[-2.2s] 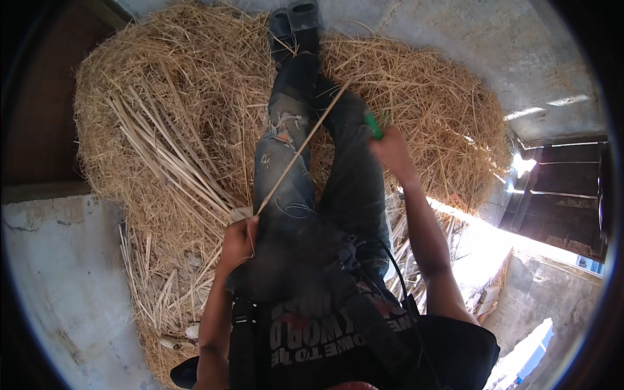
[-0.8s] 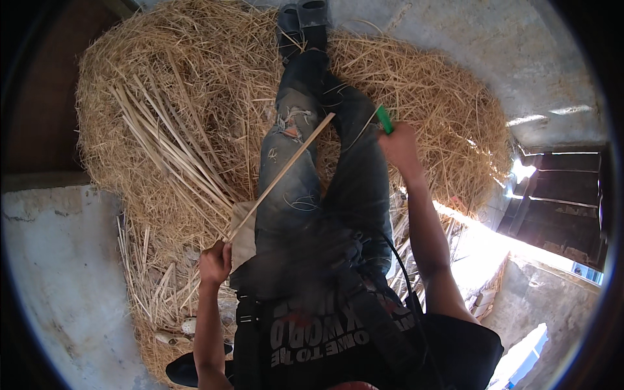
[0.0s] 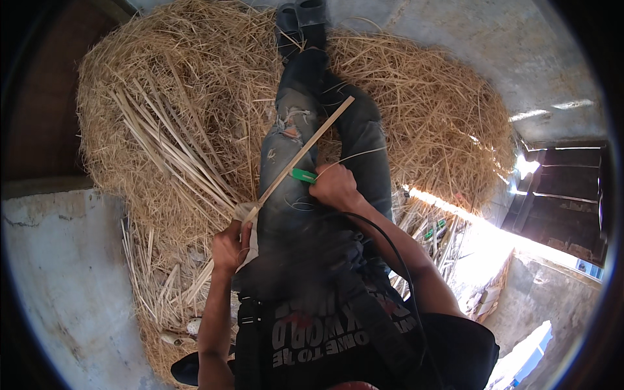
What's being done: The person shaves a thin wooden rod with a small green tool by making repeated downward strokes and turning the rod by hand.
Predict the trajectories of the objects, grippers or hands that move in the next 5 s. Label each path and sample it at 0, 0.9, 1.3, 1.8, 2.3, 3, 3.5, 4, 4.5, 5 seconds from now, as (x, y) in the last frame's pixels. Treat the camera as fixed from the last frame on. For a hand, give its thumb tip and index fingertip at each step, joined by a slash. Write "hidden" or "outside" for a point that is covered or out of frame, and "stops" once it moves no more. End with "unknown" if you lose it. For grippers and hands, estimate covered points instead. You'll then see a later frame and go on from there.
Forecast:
thin flat wooden rod: (269, 192) (262, 204) (266, 192) (246, 215) (256, 203) (261, 195) (261, 195) (265, 194) (274, 183) (279, 178)
small green utility knife: (305, 176) (405, 108) (309, 164) (412, 104) (417, 124) (358, 135) (342, 123) (326, 134) (301, 161) (331, 130)
left hand: (249, 224)/(239, 233) (236, 239)/(227, 249) (239, 229)/(229, 239) (226, 247)/(219, 256) (231, 239)/(223, 248) (234, 232)/(226, 243) (234, 230)/(225, 240) (241, 232)/(232, 243) (253, 221)/(243, 232) (261, 211)/(252, 219)
right hand: (318, 183)/(323, 179) (399, 118)/(405, 126) (317, 173)/(326, 170) (401, 113)/(406, 119) (416, 134)/(423, 135) (352, 137)/(351, 146) (340, 125)/(346, 132) (324, 138)/(333, 151) (302, 164)/(311, 174) (329, 133)/(334, 146)

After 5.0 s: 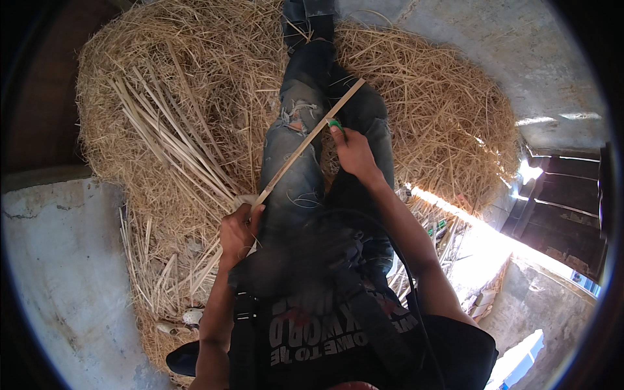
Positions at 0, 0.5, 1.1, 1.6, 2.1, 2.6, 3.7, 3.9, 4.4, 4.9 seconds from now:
thin flat wooden rod: (280, 173) (281, 173) (287, 167) (286, 167) (289, 165) stops
small green utility knife: (335, 125) (331, 128) (338, 119) (316, 142) (305, 161) (311, 152) (303, 162) (314, 148) (306, 160) (310, 152)
left hand: (260, 206)/(251, 214) (263, 207)/(253, 213) (269, 199)/(258, 205) (272, 198)/(261, 205) (277, 190)/(267, 200) (280, 188)/(269, 198) (284, 183)/(272, 193) stops
right hand: (334, 128)/(338, 141) (325, 134)/(333, 148) (336, 121)/(339, 133) (314, 143)/(321, 158) (303, 163)/(310, 173) (311, 157)/(319, 180) (302, 163)/(308, 175) (313, 153)/(319, 169) (304, 163)/(311, 176) (311, 157)/(317, 173)

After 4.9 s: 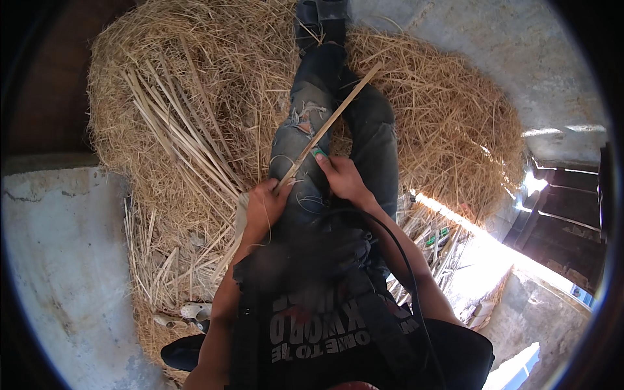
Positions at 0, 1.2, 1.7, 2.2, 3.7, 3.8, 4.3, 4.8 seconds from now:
thin flat wooden rod: (299, 162) (298, 165) (296, 167) (297, 162) (289, 171) (291, 170) (287, 174) (265, 196)
small green utility knife: (318, 153) (324, 151) (340, 146) (318, 169) (338, 134) (311, 164) (309, 174) (390, 111)
left hand: (290, 183)/(279, 191) (290, 183)/(276, 192) (290, 184)/(275, 192) (289, 180)/(275, 193) (276, 192)/(270, 209) (279, 189)/(273, 208) (272, 196)/(265, 216) (241, 223)/(238, 241)
right hand: (318, 157)/(323, 174) (304, 162)/(309, 164) (317, 156)/(318, 163) (322, 185)/(329, 172) (349, 145)/(353, 141) (328, 169)/(330, 163) (320, 181)/(326, 170) (387, 123)/(395, 118)

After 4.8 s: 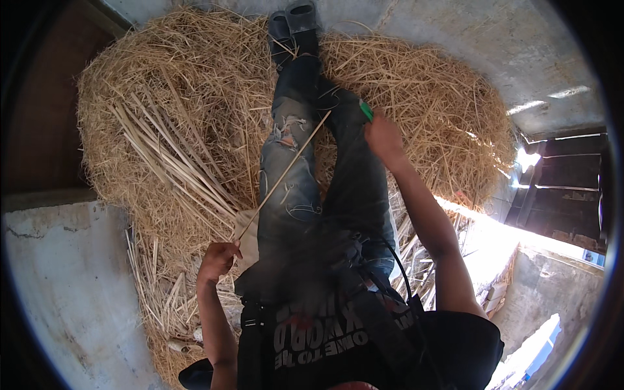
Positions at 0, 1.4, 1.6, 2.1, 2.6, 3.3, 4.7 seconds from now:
thin flat wooden rod: (258, 212) (256, 216) (253, 218) (255, 213) (261, 207) (281, 179) (273, 194)
small green utility knife: (368, 112) (333, 112) (332, 113) (329, 114) (310, 143) (289, 170) (337, 133)
left hand: (239, 241)/(239, 258) (234, 252)/(234, 264) (232, 253)/(233, 267) (235, 244)/(235, 258) (240, 239)/(240, 253) (274, 195)/(269, 209) (257, 227)/(246, 239)
right hand: (367, 124)/(374, 118) (331, 114)/(349, 126) (354, 98)/(360, 109) (331, 116)/(338, 125) (313, 143)/(319, 150) (292, 171)/(300, 178) (331, 136)/(340, 131)

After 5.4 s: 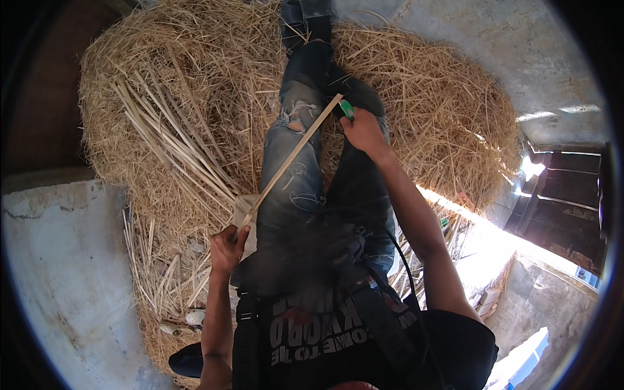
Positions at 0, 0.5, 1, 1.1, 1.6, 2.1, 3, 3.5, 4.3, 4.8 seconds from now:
thin flat wooden rod: (267, 190) (274, 181) (273, 180) (272, 180) (287, 163) (289, 159) (292, 154) (274, 176) (281, 173) (282, 176)
small green utility knife: (347, 110) (305, 155) (345, 111) (329, 123) (308, 151) (316, 152) (362, 108) (384, 93) (307, 164) (313, 139)
left hand: (247, 226)/(234, 242) (250, 219)/(238, 234) (250, 217)/(238, 233) (251, 217)/(239, 233) (280, 181)/(266, 195) (283, 175)/(269, 190) (260, 204)/(251, 214) (248, 218)/(242, 217) (281, 180)/(284, 179) (285, 184)/(287, 187)
right hand: (343, 119)/(351, 119) (308, 166)/(313, 161) (341, 121)/(348, 118) (329, 132)/(335, 129) (311, 159)/(318, 157) (312, 162)/(320, 162) (339, 99)/(338, 110) (363, 79)/(361, 90) (309, 171)/(317, 164) (323, 142)/(330, 139)

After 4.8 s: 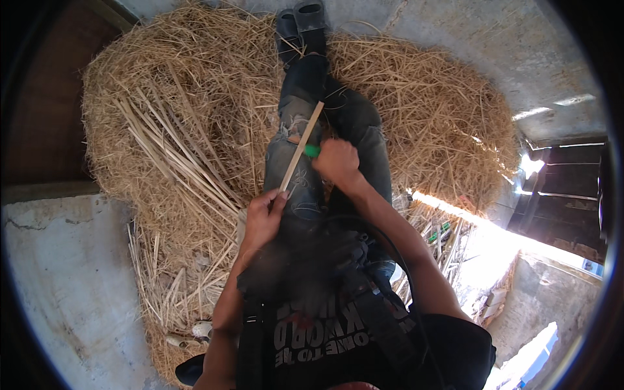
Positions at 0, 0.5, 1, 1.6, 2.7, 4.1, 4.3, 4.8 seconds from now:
thin flat wooden rod: (283, 188) (279, 196) (309, 152) (317, 126) (283, 170) outside outside (278, 21)
small green utility knife: (312, 151) (389, 106) (403, 98) (454, 127) (458, 175) outside (312, 14) outside
left hand: (286, 196)/(288, 199) (279, 200)/(289, 202) (265, 187)/(268, 177) (172, 199)/(166, 187) (231, 284)/(226, 279) outside outside (235, 12)/(257, 0)
right hand: (321, 154)/(329, 151) (367, 106)/(370, 110) (391, 79)/(382, 93) (470, 102)/(453, 108) (479, 157)/(475, 162) outside (291, 14)/(295, 6) (316, 2)/outside

